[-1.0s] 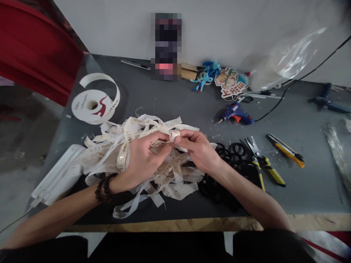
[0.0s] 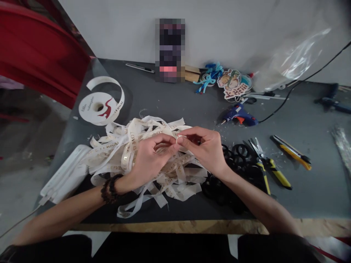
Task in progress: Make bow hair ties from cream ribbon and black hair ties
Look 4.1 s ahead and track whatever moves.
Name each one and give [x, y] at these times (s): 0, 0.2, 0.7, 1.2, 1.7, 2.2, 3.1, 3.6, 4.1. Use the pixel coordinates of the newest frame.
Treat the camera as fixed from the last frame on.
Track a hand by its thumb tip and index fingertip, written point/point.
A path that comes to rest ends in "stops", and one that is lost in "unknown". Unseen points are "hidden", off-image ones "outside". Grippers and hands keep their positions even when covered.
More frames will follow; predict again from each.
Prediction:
left hand: [181, 146]/[179, 145] [182, 146]/[178, 146] [179, 143]/[179, 145] [180, 145]/[177, 146] [181, 144]/[178, 145] [183, 150]/[179, 147] [178, 141]/[176, 141] [179, 142]/[174, 146] [177, 141]/[172, 151]
right hand: [177, 140]/[178, 138] [177, 141]/[177, 139] [177, 141]/[177, 140] [177, 141]/[178, 142] [176, 141]/[177, 139] [178, 139]/[178, 141] [178, 140]/[178, 130] [179, 144]/[178, 134] [175, 146]/[176, 140]

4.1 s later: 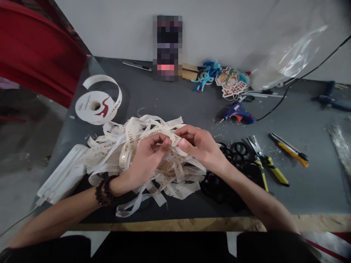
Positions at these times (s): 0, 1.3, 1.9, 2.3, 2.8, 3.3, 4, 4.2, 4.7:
left hand: [174, 140]/[170, 149] [170, 135]/[165, 128] [171, 137]/[171, 142] [175, 144]/[174, 144] [175, 136]/[177, 146] [177, 141]/[171, 138] [178, 143]/[174, 139] stops
right hand: [172, 144]/[173, 138] [177, 138]/[180, 129] [176, 139]/[185, 118] [178, 138]/[186, 117] [177, 140]/[180, 117] [179, 135]/[184, 117] [178, 135]/[184, 116] [177, 136]/[183, 117] [177, 138]/[181, 119]

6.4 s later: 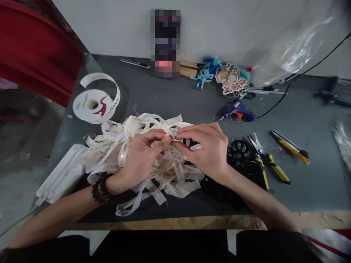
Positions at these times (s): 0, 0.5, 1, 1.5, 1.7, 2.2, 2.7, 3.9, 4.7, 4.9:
left hand: [173, 137]/[171, 141] [174, 135]/[169, 138] [173, 134]/[173, 140] [176, 141]/[174, 144] [174, 138]/[173, 144] [173, 136]/[174, 140] [179, 144]/[171, 126] [172, 138]/[168, 134] [172, 138]/[169, 137] [169, 137]/[170, 137]
right hand: [176, 137]/[177, 140] [183, 134]/[178, 137] [180, 135]/[175, 132] [182, 134]/[178, 136] [180, 136]/[174, 135] [176, 139]/[174, 134] [177, 136]/[177, 129] [177, 136]/[176, 136] [177, 135]/[174, 135] [176, 134]/[173, 134]

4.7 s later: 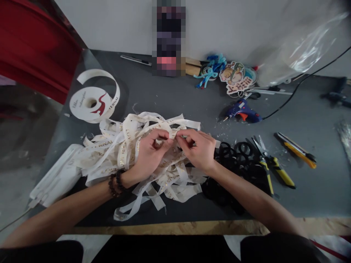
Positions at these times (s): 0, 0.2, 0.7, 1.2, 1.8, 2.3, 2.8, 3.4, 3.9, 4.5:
left hand: [174, 139]/[171, 138] [171, 138]/[172, 138] [174, 139]/[172, 140] [172, 138]/[170, 139] [171, 138]/[169, 135] [173, 138]/[167, 129] [173, 138]/[170, 130] [171, 138]/[169, 136] [172, 139]/[171, 139] [166, 143]/[171, 145]
right hand: [178, 135]/[175, 136] [178, 135]/[175, 135] [175, 140]/[173, 139] [172, 141]/[178, 143] [171, 142]/[178, 145] [177, 138]/[173, 135] [177, 138]/[175, 137] [176, 137]/[186, 141] [176, 138]/[177, 133] [176, 139]/[176, 136]

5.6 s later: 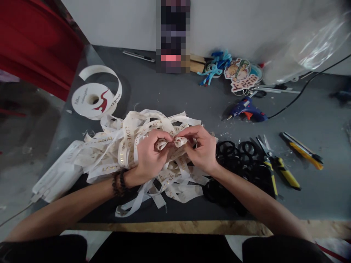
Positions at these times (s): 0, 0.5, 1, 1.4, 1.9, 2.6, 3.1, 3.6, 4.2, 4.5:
cream ribbon bow with gold lettering: [173, 141] [176, 136] [174, 132] [173, 133] [174, 134] [173, 135] [176, 135] [173, 139] [174, 133] [175, 134]
left hand: [174, 141]/[170, 140] [176, 138]/[170, 135] [173, 135]/[169, 132] [173, 135]/[172, 133] [176, 137]/[174, 135] [175, 136]/[173, 136] [180, 140]/[170, 129] [172, 139]/[171, 132] [177, 137]/[173, 133] [175, 136]/[175, 138]
right hand: [179, 139]/[179, 136] [181, 137]/[189, 137] [179, 138]/[178, 134] [179, 139]/[176, 133] [177, 139]/[174, 135] [175, 140]/[176, 138] [179, 136]/[185, 141] [180, 139]/[180, 137] [179, 138]/[177, 137] [183, 136]/[175, 138]

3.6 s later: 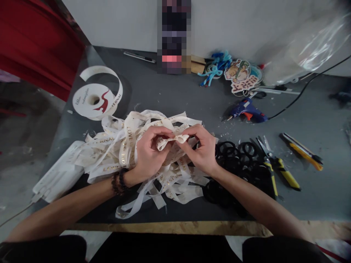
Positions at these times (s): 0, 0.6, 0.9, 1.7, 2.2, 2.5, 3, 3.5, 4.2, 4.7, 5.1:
cream ribbon bow with gold lettering: [173, 140] [174, 133] [175, 135] [175, 134] [174, 135] [175, 137] [177, 135] [175, 136] [175, 135] [180, 143] [178, 142]
left hand: [173, 140]/[171, 133] [177, 138]/[173, 134] [175, 137]/[175, 139] [174, 135]/[173, 140] [173, 138]/[172, 144] [173, 140]/[173, 144] [174, 136]/[172, 143] [173, 136]/[172, 144] [173, 138]/[172, 142] [176, 147]/[176, 145] [183, 150]/[177, 142]

